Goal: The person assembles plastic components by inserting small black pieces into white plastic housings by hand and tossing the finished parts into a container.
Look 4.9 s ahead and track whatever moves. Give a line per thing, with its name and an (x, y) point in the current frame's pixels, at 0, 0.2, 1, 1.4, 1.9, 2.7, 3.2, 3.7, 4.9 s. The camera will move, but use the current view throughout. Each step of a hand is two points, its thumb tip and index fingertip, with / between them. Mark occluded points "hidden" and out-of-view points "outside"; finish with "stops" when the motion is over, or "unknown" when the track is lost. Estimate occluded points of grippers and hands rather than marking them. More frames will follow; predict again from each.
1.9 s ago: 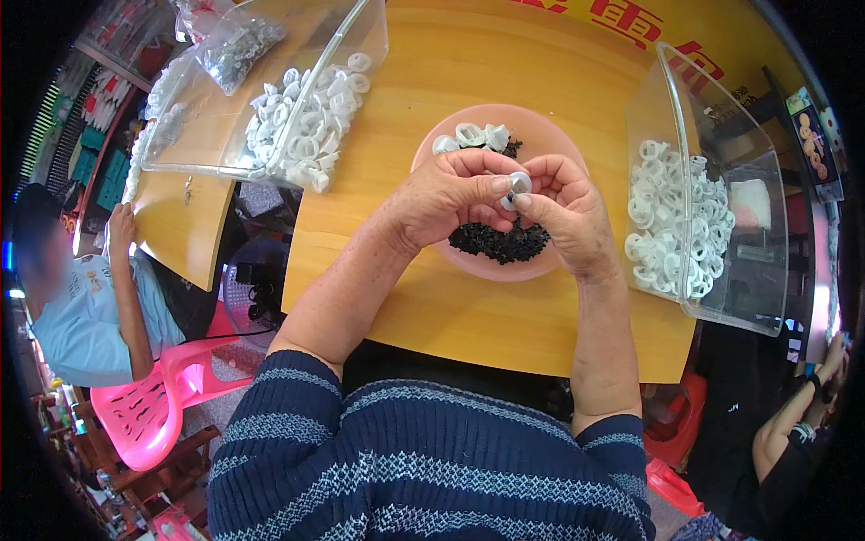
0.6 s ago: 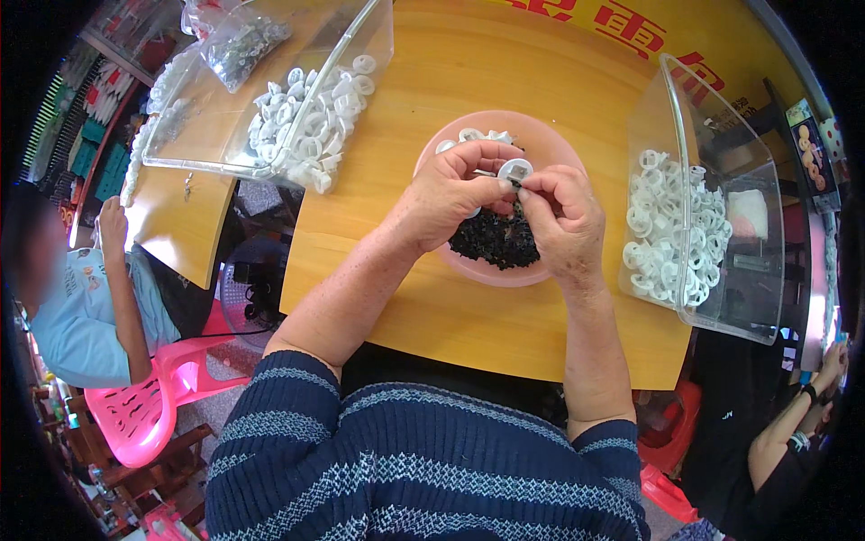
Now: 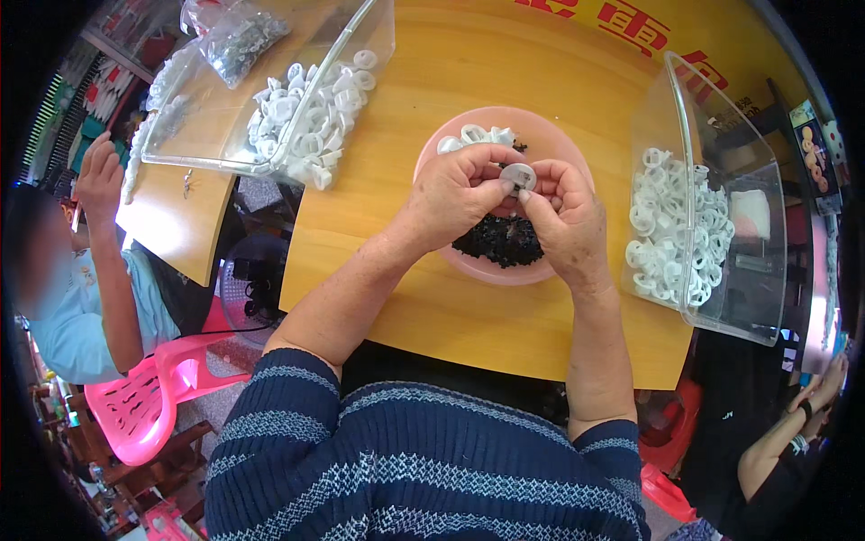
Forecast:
white plastic housing: (518, 179) (516, 179) (520, 183) (515, 169) (512, 204) (511, 203) (515, 192) (522, 180) (514, 184)
left hand: (515, 181)/(524, 161) (517, 184)/(525, 169) (511, 189)/(525, 175) (507, 162)/(522, 158) (512, 184)/(522, 194) (512, 177)/(515, 192) (506, 170)/(514, 183) (507, 168)/(520, 165) (507, 167)/(521, 169)
right hand: (527, 192)/(530, 170) (527, 194)/(526, 174) (528, 193)/(529, 184) (531, 189)/(529, 183) (525, 210)/(526, 191) (524, 202)/(533, 201) (530, 198)/(533, 191) (529, 190)/(530, 168) (525, 194)/(529, 165)

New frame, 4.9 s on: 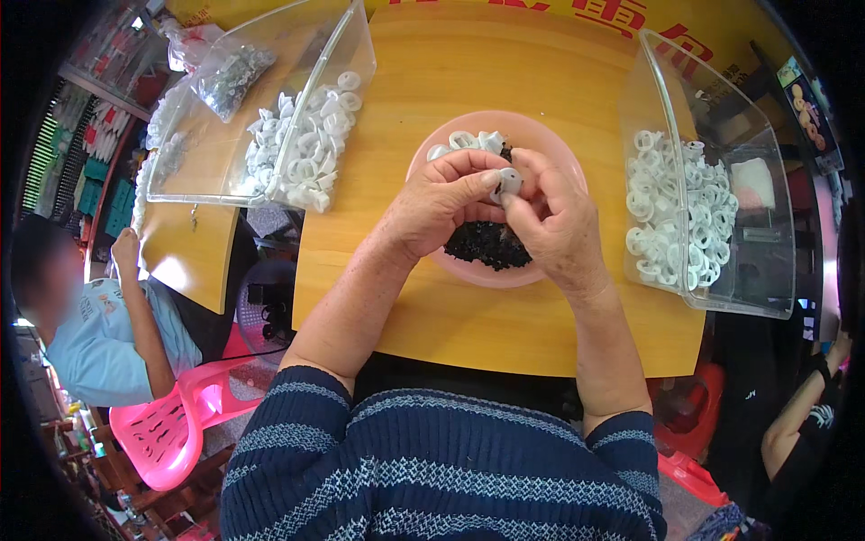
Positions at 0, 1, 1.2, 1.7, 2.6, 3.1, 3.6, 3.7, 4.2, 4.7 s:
white plastic housing: (491, 142) (491, 142) (491, 142) (496, 148) (487, 201) (480, 187) (488, 180) (489, 178) (498, 171) (504, 168)
left hand: (495, 170)/(511, 169) (502, 180)/(508, 185) (480, 156)/(499, 160) (513, 125)/(502, 117) (505, 179)/(509, 182) (511, 187)/(508, 189) (505, 191)/(506, 187) (506, 187)/(507, 183) (486, 157)/(512, 156) (484, 157)/(506, 151)
right hand: (517, 195)/(518, 164) (520, 201)/(531, 202) (540, 177)/(544, 162) (527, 186)/(525, 175) (542, 175)/(530, 174) (530, 188)/(525, 183) (529, 190)/(532, 186) (529, 189)/(532, 185) (545, 175)/(546, 174) (534, 186)/(536, 182)

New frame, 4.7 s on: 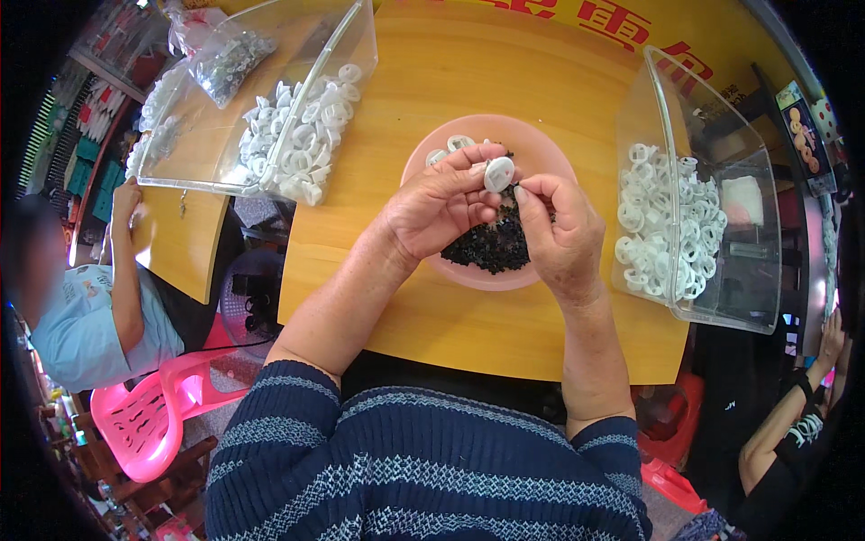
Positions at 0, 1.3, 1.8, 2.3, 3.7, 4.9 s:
white plastic housing: (499, 173) (497, 170) (505, 176) (505, 184) (509, 185) (503, 206)
left hand: (480, 161)/(502, 156) (480, 166)/(501, 149) (490, 178)/(506, 153) (497, 195)/(510, 168) (502, 195)/(512, 176) (496, 194)/(514, 193)
right hand: (527, 192)/(530, 189) (528, 191)/(532, 189) (520, 197)/(524, 192) (519, 207)/(515, 201) (518, 194)/(521, 185) (510, 206)/(519, 197)

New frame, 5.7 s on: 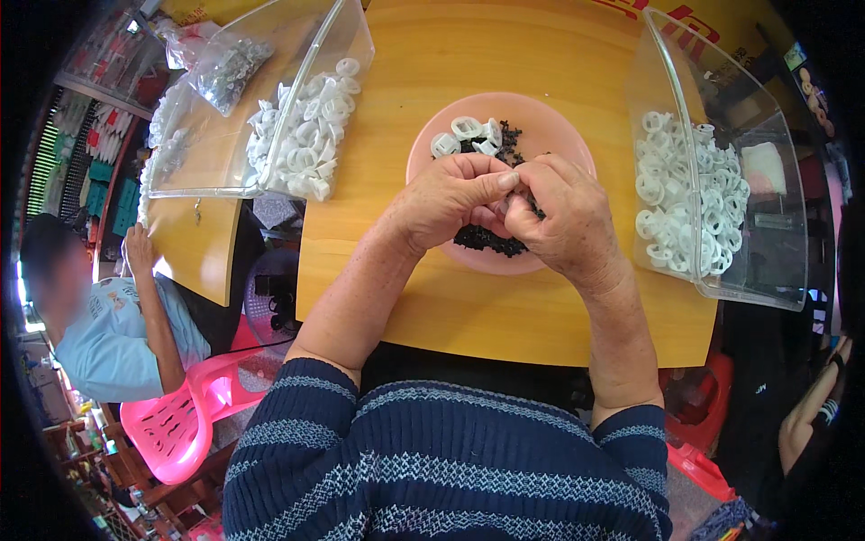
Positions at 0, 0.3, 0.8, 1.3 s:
white plastic housing: (508, 199) (504, 142) hidden hidden
left hand: (509, 167)/(517, 182) (503, 119)/(525, 126) (496, 138)/(492, 122) (465, 107)/(481, 114)
right hand: (521, 194)/(526, 188) (557, 152)/(552, 134) (508, 214)/(498, 196) (538, 164)/(528, 152)

